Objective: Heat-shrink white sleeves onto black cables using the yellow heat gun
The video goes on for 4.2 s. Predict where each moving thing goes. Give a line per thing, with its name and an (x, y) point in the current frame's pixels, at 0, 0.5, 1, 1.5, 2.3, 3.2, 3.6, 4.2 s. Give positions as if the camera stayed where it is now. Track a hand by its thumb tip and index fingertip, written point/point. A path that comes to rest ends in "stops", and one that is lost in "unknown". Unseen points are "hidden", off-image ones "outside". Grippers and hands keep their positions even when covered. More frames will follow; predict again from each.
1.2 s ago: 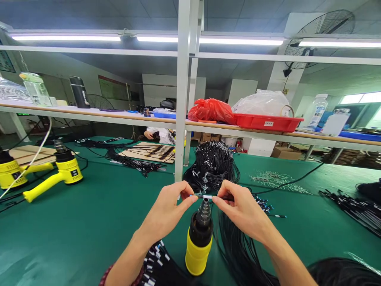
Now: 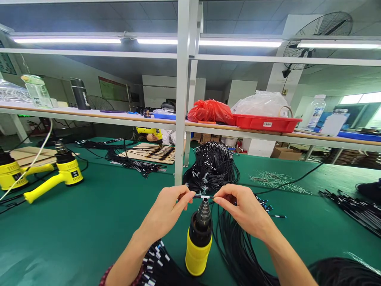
black cable with white sleeve: (205, 196) (206, 197) (223, 186) hidden hidden hidden hidden hidden
black cable with white sleeve: hidden hidden hidden hidden outside (206, 200) (207, 197) (207, 196)
left hand: (195, 191)/(190, 208) (194, 187)/(188, 207) (188, 196)/(188, 201) outside outside (197, 191)/(187, 211) (199, 192)/(192, 206) (198, 192)/(194, 201)
right hand: (216, 197)/(215, 204) (216, 198)/(218, 212) (229, 192)/(230, 201) (263, 236)/(263, 234) (259, 247)/(253, 240) (212, 197)/(225, 205) (213, 196)/(225, 203) (217, 195)/(220, 207)

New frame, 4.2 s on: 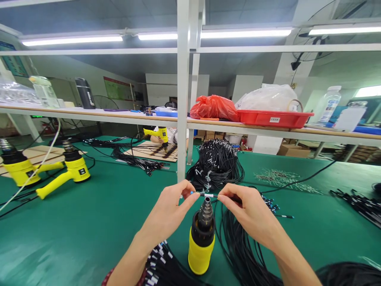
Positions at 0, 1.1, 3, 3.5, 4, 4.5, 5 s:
black cable with white sleeve: hidden hidden outside (206, 205) (209, 199) stops
left hand: (199, 191)/(195, 200) (197, 189)/(192, 204) outside (201, 202)/(195, 213) (199, 191)/(188, 210) (201, 193)/(193, 205) (198, 190)/(193, 203)

